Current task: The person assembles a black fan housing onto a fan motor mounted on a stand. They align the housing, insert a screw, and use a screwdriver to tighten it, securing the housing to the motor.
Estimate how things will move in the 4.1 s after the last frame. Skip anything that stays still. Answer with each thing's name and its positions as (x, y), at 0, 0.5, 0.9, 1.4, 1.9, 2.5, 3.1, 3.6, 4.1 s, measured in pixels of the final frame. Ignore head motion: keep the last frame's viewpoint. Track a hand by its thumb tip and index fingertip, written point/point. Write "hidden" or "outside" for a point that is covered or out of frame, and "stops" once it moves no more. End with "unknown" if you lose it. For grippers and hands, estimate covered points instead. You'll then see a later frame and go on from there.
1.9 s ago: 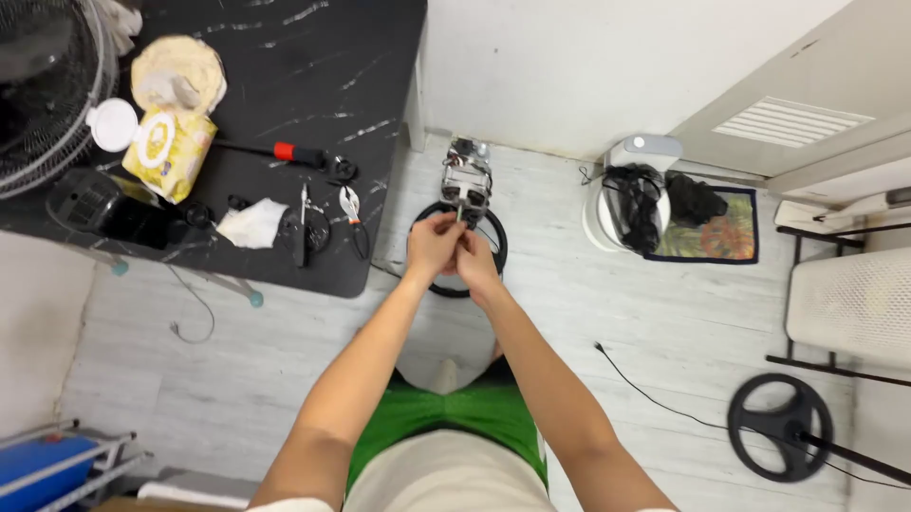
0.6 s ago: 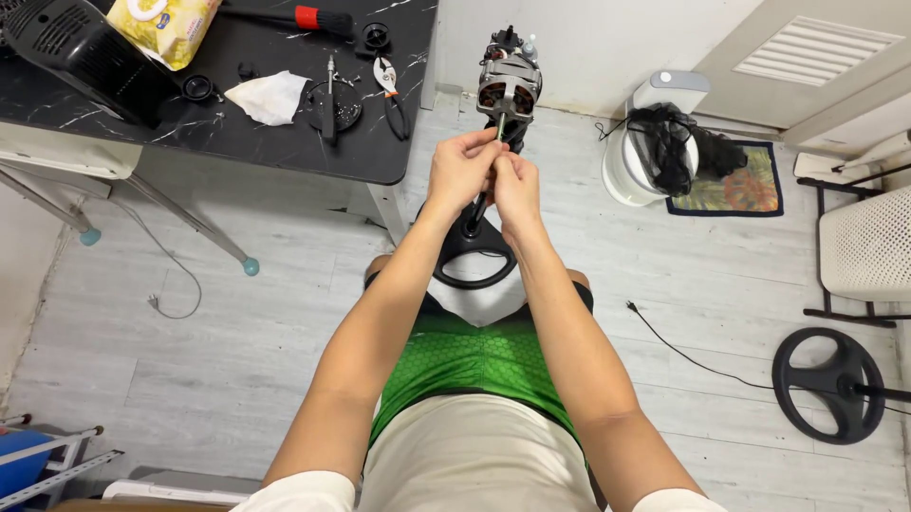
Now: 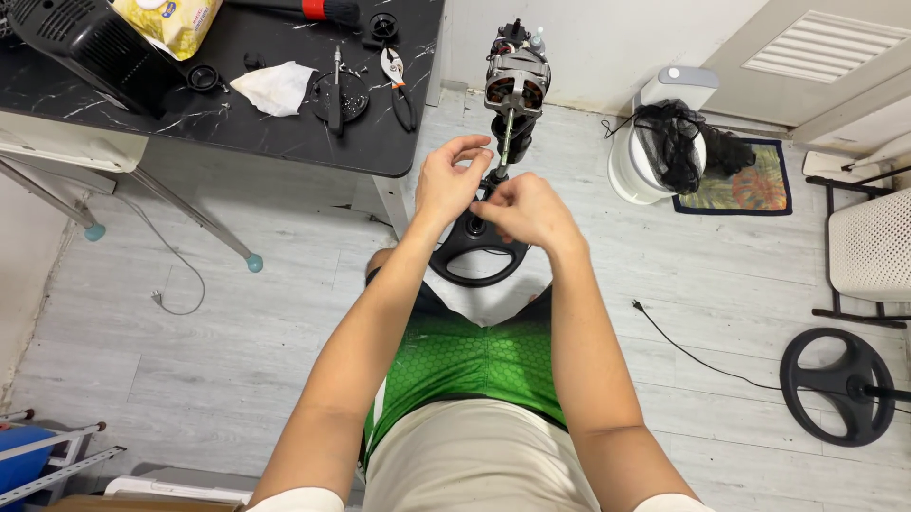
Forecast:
black vented motor housing: (97, 51) (97, 51) (97, 51) (204, 112) (185, 78) (306, 73) (550, 42) (621, 66) (624, 81)
metal fan motor with shaft: (517, 80) (517, 80) (517, 80) (517, 80) (517, 80) (517, 80) (520, 95) (523, 109) (517, 105)
left hand: (485, 156)/(485, 143) (394, 161)/(374, 137) (283, 158)/(224, 138) (257, 143)/(177, 138) (206, 123)/(161, 108) (258, 117)/(248, 93) (549, 118)/(524, 63) (521, 160)/(483, 105) (498, 141)/(498, 167)
right hand: (479, 212)/(497, 222) (395, 187)/(423, 117) (290, 180)/(302, 107) (265, 160)/(281, 104) (222, 141)/(249, 66) (312, 118)/(378, 41) (546, 58)/(624, 20) (619, 78)/(686, 68) (631, 95)/(661, 101)

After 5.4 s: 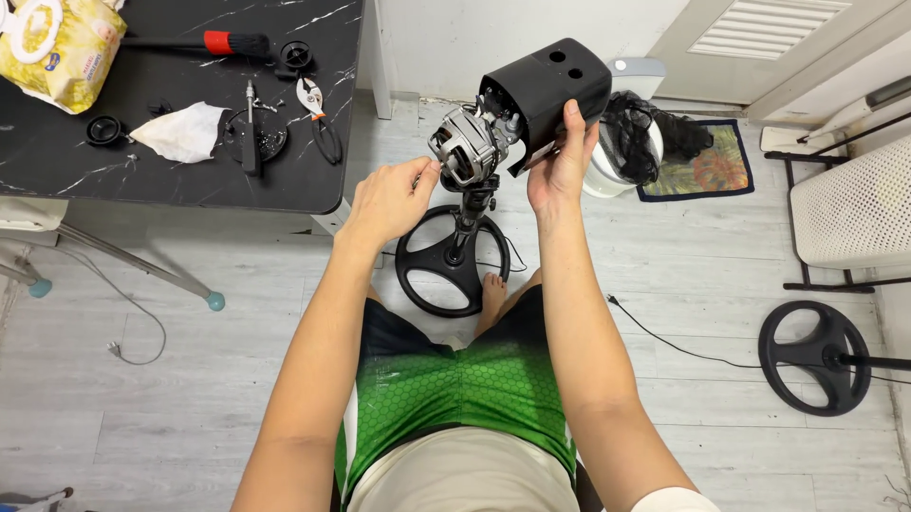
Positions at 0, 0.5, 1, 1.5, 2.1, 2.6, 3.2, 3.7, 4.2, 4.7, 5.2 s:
black vented motor housing: (548, 97) (501, 106) (486, 118) (488, 120) (492, 115) (487, 126) stops
black-handled screwdriver: (252, 128) (252, 128) (252, 128) (252, 128) (252, 128) (252, 128) (252, 128) (252, 128) (206, 112) (200, 113) (195, 101)
metal fan motor with shaft: (471, 142) (454, 154) stops
left hand: (436, 166)/(429, 185) (456, 161)/(407, 105) (484, 186)/(428, 102) (481, 186)/(435, 101) (492, 186)/(430, 97) (463, 162)/(441, 109) (346, 163)/(337, 153) (293, 159)/(257, 140) (269, 145)/(248, 131) (266, 148)/(241, 134) (264, 147)/(240, 132)
right hand: (573, 107)/(585, 96) (525, 126)/(558, 106) (513, 140)/(530, 118) (518, 131)/(515, 121) (510, 127)/(552, 106) (458, 149)/(483, 121) (333, 167)/(334, 144) (304, 142)/(302, 124) (297, 102)/(284, 93) (280, 104)/(274, 100) (273, 89)/(279, 87)

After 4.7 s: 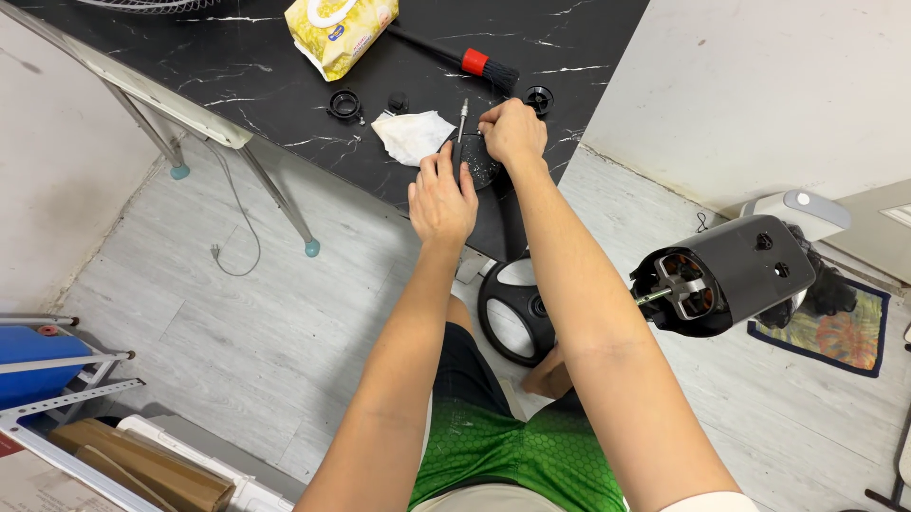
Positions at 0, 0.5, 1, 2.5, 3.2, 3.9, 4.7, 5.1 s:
black vented motor housing: (732, 273) (732, 273) (732, 273) (732, 273) (709, 233) (726, 270) (752, 281) (732, 271)
black-handled screwdriver: (460, 138) (462, 127) (505, 163) (805, 352) (714, 323) (743, 346) (788, 382) (821, 456)
small silver screw: hidden hidden (562, 123) (883, 308) hidden hidden hidden hidden
left hand: (464, 165)/(446, 143) (462, 163)/(447, 141) (471, 185)/(477, 164) (692, 308)/(716, 285) (718, 312)/(662, 206) (748, 225)/(756, 210) (735, 349)/(802, 339) (721, 341)/(772, 337)
right hand: (486, 126)/(483, 120) (486, 110)/(492, 109) (554, 116)/(553, 109) (875, 317)/(841, 280) (772, 257)/(752, 250) (760, 357)/(738, 345) (749, 347)/(729, 339) (741, 341)/(731, 339)

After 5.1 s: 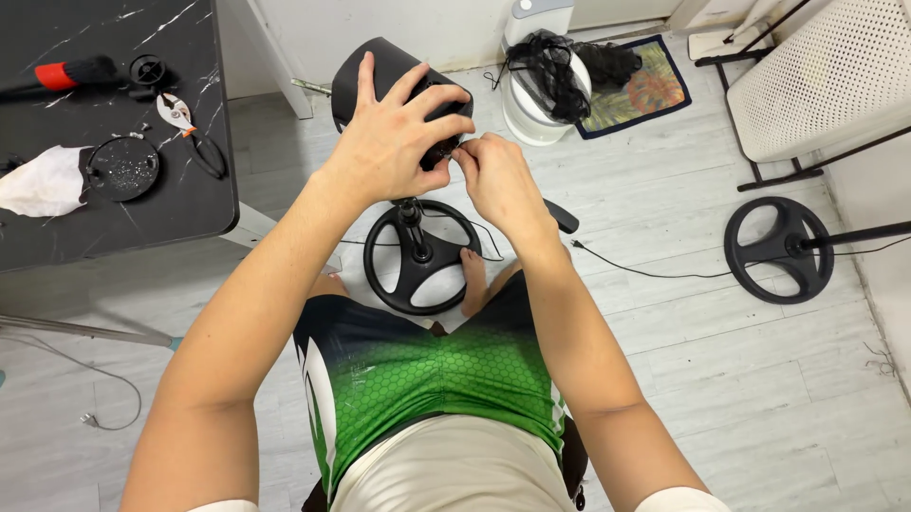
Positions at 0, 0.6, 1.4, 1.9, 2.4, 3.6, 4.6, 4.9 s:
black vented motor housing: (403, 100) (406, 96) (410, 92) (407, 93) (406, 89) (410, 85) (430, 92) (416, 90)
black-handled screwdriver: (524, 193) (488, 156) (523, 155) (527, 153) (520, 158) (526, 153) (536, 156) (535, 158)
left hand: (439, 162)/(461, 130) (445, 160)/(469, 114) (455, 160)/(448, 78) (457, 151)/(433, 56) (449, 151)/(423, 66) (455, 150)/(426, 61) (461, 135)/(414, 50) (406, 90)/(353, 48)
right hand: (459, 150)/(461, 154) (466, 156)/(477, 140) (485, 148)/(494, 138) (485, 140)/(495, 137) (482, 147)/(492, 142) (485, 140)/(492, 135) (478, 154)/(494, 120) (443, 161)/(479, 109)

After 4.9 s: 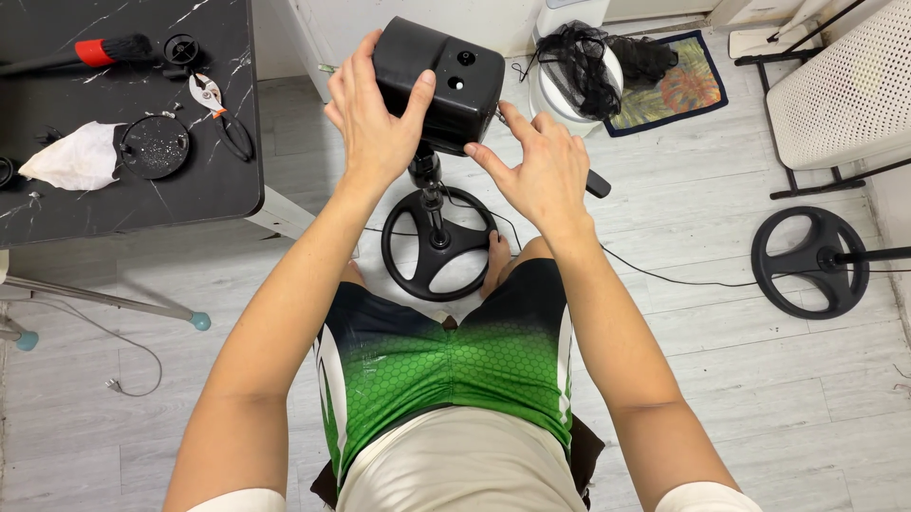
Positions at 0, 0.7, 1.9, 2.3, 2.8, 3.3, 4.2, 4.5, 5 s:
black vented motor housing: (440, 82) (500, 89) (506, 57) (450, 68) (443, 81) (501, 187) (544, 293) (525, 259) (438, 95)
black-handled screwdriver: (558, 156) (614, 164) hidden (525, 178) (513, 197) hidden hidden hidden hidden
left hand: (429, 82)/(378, 37) (491, 95)/(444, 40) outside (429, 32)/outside (460, 108)/outside (483, 297)/(432, 78) (477, 364)/(515, 181) (483, 331)/(484, 134) (392, 135)/(418, 71)
right hand: (463, 156)/(502, 104) (527, 156)/(563, 105) (538, 140)/(538, 109) (497, 146)/(494, 128) (488, 171)/(481, 158) (522, 195)/(509, 184) (547, 235)/(531, 220) (554, 216)/(536, 201) (520, 164)/(504, 160)

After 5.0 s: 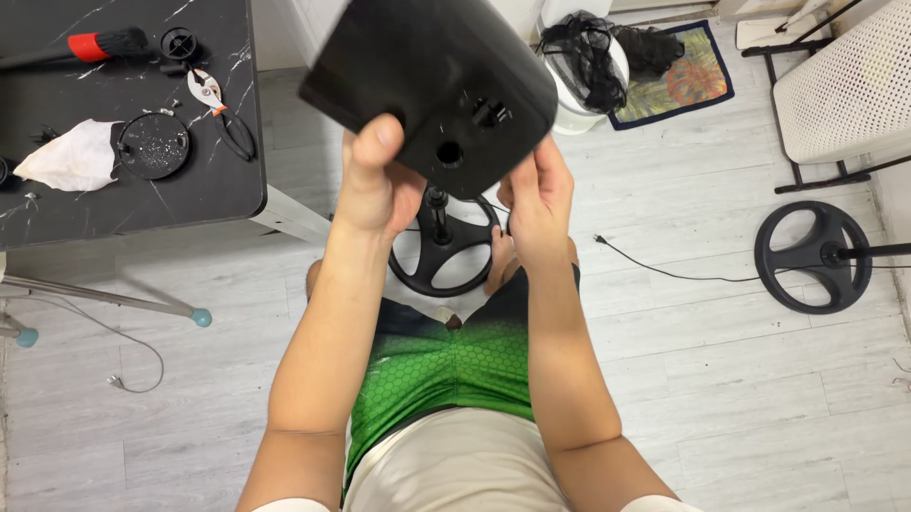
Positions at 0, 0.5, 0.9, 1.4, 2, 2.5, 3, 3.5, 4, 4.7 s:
black vented motor housing: (434, 85) (390, 64) (383, 68) (372, 67) (361, 72) (368, 77) (360, 79) (357, 82) (355, 85) (354, 88)
black-handled screwdriver: hidden (494, 161) (498, 154) (506, 159) (504, 143) (478, 146) (484, 126) (474, 136) (474, 153) (535, 194)
small silver screw: hidden (489, 95) (474, 98) (453, 101) (424, 107) (406, 105) (399, 106) (396, 118) (391, 119) hidden
left hand: (388, 126)/(414, 61) (323, 75)/(406, 48) (313, 82)/(408, 51) (281, 82)/(389, 45) (270, 92)/(373, 46) (277, 95)/(371, 61) (282, 109)/(352, 69) (275, 110)/(344, 68) (277, 123)/(354, 78) (273, 126)/(363, 68)
right hand: (517, 156)/(501, 153) (495, 103)/(498, 130) (483, 116)/(497, 117) (472, 126)/(468, 109) (430, 122)/(436, 100) (410, 121)/(411, 93) (405, 122)/(409, 99) (401, 130)/(406, 108) (416, 134)/(412, 105) (577, 110)/(514, 41)

